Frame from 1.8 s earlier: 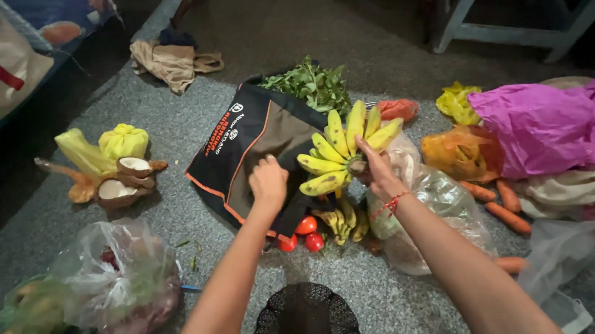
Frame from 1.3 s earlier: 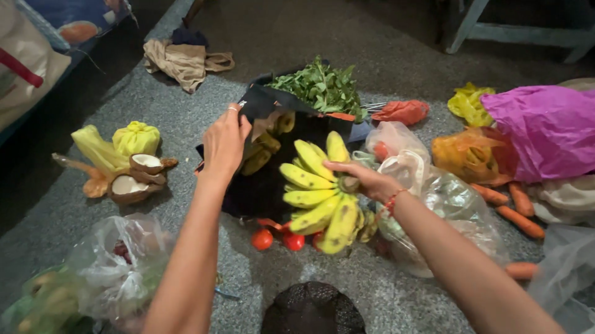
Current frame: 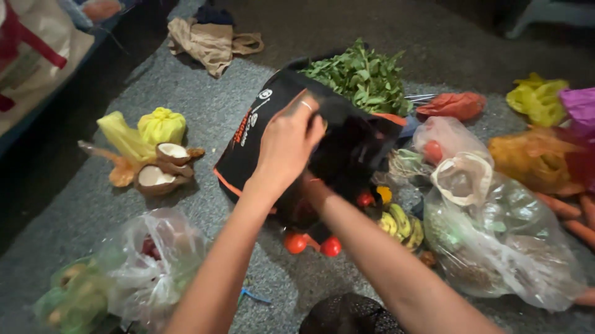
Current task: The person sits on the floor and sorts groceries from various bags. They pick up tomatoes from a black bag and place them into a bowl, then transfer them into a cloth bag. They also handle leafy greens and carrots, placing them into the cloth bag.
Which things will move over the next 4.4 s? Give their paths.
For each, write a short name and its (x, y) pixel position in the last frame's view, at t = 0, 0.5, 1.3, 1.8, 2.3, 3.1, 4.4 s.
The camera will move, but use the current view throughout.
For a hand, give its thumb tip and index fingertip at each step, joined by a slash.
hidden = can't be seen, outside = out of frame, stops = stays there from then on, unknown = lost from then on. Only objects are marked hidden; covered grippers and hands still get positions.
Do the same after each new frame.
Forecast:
black and brown bag with orange trim: (302, 144) (299, 146) (293, 152) (302, 151) (272, 134) (253, 117) (266, 151)
orange-red round tomato: hidden hidden hidden hidden (304, 166) (304, 166) (296, 186)
left hand: (315, 115)/(311, 105) (308, 129)/(302, 121) (388, 144)/(380, 136) (358, 189)/(350, 139) (243, 113)/(233, 103) (256, 114)/(242, 103) (270, 192)/(264, 174)
right hand: (272, 153)/(283, 142) (321, 168)/(315, 169) (420, 104)/(384, 118) (372, 164)/(381, 176) (328, 167)/(336, 146) (257, 190)/(267, 182) (286, 174)/(304, 173)

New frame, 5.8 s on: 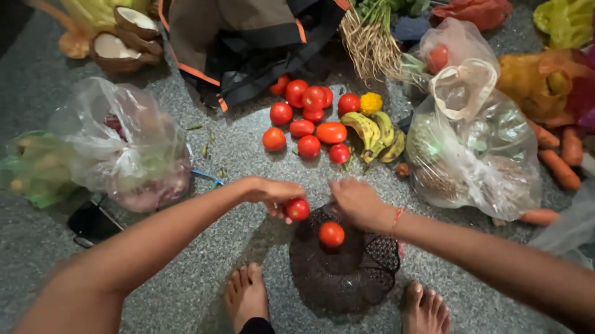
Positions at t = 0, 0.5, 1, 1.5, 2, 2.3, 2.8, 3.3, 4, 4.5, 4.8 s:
black perforated bowl: (342, 260) (286, 201) (286, 187) stops
small red tomato: (297, 209) (282, 190) (305, 184) stops
red tomato: (314, 97) (314, 97) (319, 97) (287, 160) (285, 176) stops
red tomato: (281, 113) (281, 113) (281, 113) (285, 115) (277, 127) (279, 152) stops
red tomato: (280, 85) (280, 85) (280, 85) (280, 85) (280, 85) (280, 85) (288, 74) (281, 110) (262, 178) stops
large red tomato: (297, 93) (297, 93) (297, 93) (297, 93) (297, 93) (308, 93) (310, 92) (310, 99) (304, 155) stops
red tomato: (325, 96) (325, 96) (325, 96) (325, 96) (324, 95) hidden hidden hidden (298, 203) stops
small oval red tomato: (301, 128) (301, 128) (301, 128) (301, 128) (301, 128) (301, 128) (301, 128) (301, 128) (306, 122) (317, 118) (292, 135)
long orange-red tomato: (331, 133) (331, 133) (331, 133) (331, 133) (331, 133) (331, 133) (331, 133) (331, 133) (331, 133) (331, 130) (322, 157)
left hand: (305, 198)/(299, 215) (299, 180)/(293, 198) (290, 140)/(275, 137) (292, 127)/(274, 99) (286, 144)/(284, 119) (302, 147)/(292, 134) (284, 96)/(296, 71) (285, 126)/(276, 97) (307, 131)/(300, 121) (316, 128)/(327, 105) (298, 140)/(287, 128)
right hand: (333, 206)/(335, 188) (316, 165)/(323, 158) (312, 106)/(315, 73) (289, 181)/(283, 157) (314, 98)/(321, 77) (302, 113)/(314, 79) (310, 116)/(310, 78) (305, 124)/(314, 87) (325, 152)/(328, 147) (331, 140)/(334, 118) (305, 147)/(336, 150)

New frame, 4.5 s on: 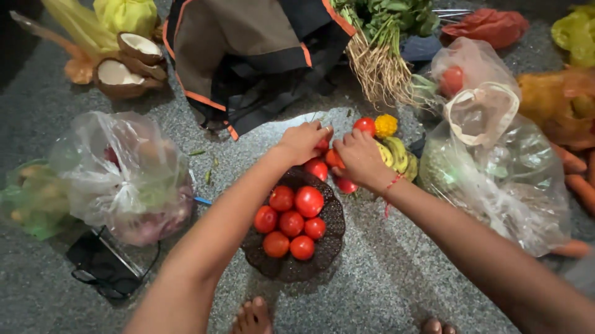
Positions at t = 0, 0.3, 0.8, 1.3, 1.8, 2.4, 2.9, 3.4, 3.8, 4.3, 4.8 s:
black perforated bowl: (293, 227) (293, 227) (293, 227) (293, 227) (293, 227) (293, 227) (293, 227) (293, 227) (292, 215) (314, 192) (331, 202)
small oval red tomato: (321, 145) (294, 171) (278, 228) (278, 228) (278, 228) (278, 228) (278, 228) (278, 228) (278, 228) (278, 228) hidden
long orange-red tomato: (335, 159) (326, 191) (333, 209) stops
orange-red round tomato: hidden hidden (279, 153) (280, 144) (285, 209) (285, 209) (285, 209) (285, 209) (285, 209) (285, 209) hidden
small red tomato: (312, 147) (312, 147) (297, 149) (303, 142) (297, 185) hidden hidden hidden hidden hidden hidden
red tomato: (316, 170) (316, 170) (313, 162) (317, 178) (322, 197) (321, 191) (320, 186) stops
deep red tomato: (346, 184) (346, 184) (346, 184) (346, 184) (346, 184) (348, 182) (336, 153) (260, 188) (260, 188) (260, 188) hidden
red tomato: (364, 127) (364, 127) (364, 127) (364, 127) (364, 127) (357, 122) (345, 112) (274, 176) (276, 165) (276, 165) hidden
left hand: (319, 154)/(330, 130) (301, 172)/(289, 157) (285, 158)/(272, 139) (284, 142)/(275, 135) (279, 153)/(273, 164) (355, 184)/(341, 168) (345, 163)/(330, 148) (261, 183)/(253, 181) (255, 170)/(258, 175) (295, 137)/(293, 139) (469, 144)/(467, 128)
right hand: (335, 168)/(338, 145) (308, 179)/(341, 180) (306, 161)/(295, 136) (297, 160)/(301, 133) (301, 191)/(290, 173) (352, 130)/(355, 119) (342, 107)/(350, 95) (269, 181)/(269, 166) (286, 150)/(289, 142) (340, 129)/(338, 120) (538, 115)/(545, 107)

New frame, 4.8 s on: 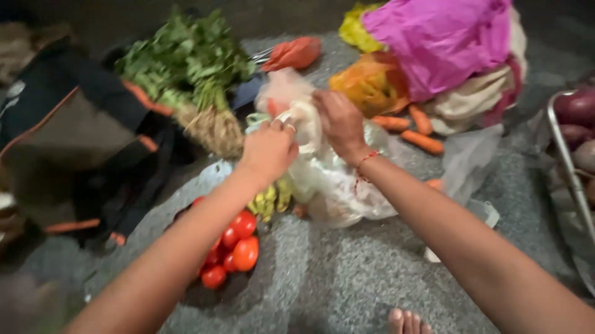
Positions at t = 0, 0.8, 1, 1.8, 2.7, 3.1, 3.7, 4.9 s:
pink plastic bag: (442, 42) (348, 29) (367, 27) stops
cream cloth bag: (474, 97) (474, 97) (474, 97) (464, 79) (447, 89) stops
left hand: (294, 146)/(287, 135) (378, 125)/(384, 95) (392, 117)/(396, 92) (444, 99)/(425, 103) (428, 116)/(438, 94) (423, 115)/(429, 102) (423, 112)/(422, 108) (258, 125)/(257, 114)
right hand: (316, 105)/(315, 98) (398, 59)/(420, 38) (444, 106)/(446, 105) (469, 83)/(504, 50) (450, 105)/(452, 104) (442, 114)/(443, 112) (438, 126)/(440, 126) (282, 158)/(287, 131)

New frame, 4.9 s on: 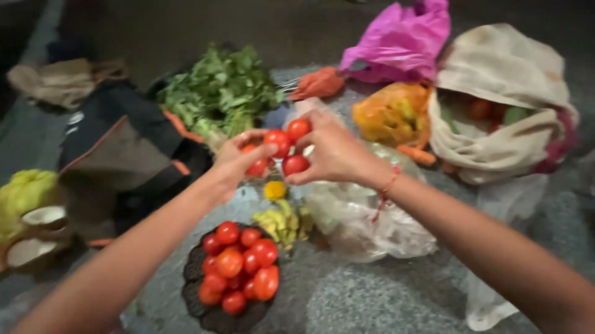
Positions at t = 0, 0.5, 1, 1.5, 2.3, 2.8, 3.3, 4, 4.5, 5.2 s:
orange-red tomato: (254, 161) (173, 262) (192, 298) (186, 284) hidden hidden hidden hidden hidden hidden
red tomato: (277, 143) (194, 257) (200, 284) (200, 284) hidden hidden hidden hidden hidden hidden
red tomato: (299, 131) (211, 214) (210, 238) (208, 240) hidden hidden hidden hidden hidden hidden
deep red tomato: (296, 166) (219, 247) (203, 259) (228, 248) hidden hidden hidden hidden hidden hidden
left hand: (271, 147)/(272, 136) (193, 260)/(193, 243) (186, 285)/(182, 268) (197, 299)/(181, 284) (384, 201)/(385, 164) (431, 159)/(439, 135) (438, 146)/(444, 131) (438, 145)/(442, 132) (433, 146)/(433, 134) (417, 139)/(416, 130)
right hand: (293, 181)/(299, 154) (223, 266)/(224, 234) (234, 297)/(204, 280) (224, 266)/(210, 260) (444, 122)/(445, 120) (456, 109)/(461, 103) (447, 107)/(453, 97) (443, 106)/(442, 94) (445, 101)/(444, 88) (429, 112)/(445, 102)

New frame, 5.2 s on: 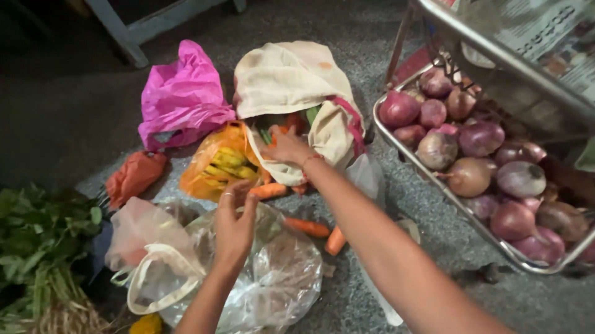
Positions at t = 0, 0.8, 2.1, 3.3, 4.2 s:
orange-red tomato: (270, 148) (227, 174) outside hidden hidden
orange-red tomato: (278, 132) (234, 141) outside hidden hidden
left hand: (251, 194)/(247, 182) (204, 252)/(200, 232) outside (286, 193)/(278, 165) (300, 174)/(297, 154)
right hand: (261, 145)/(271, 127) (213, 181)/(227, 143) outside (289, 130)/(288, 116) (281, 131)/(285, 122)

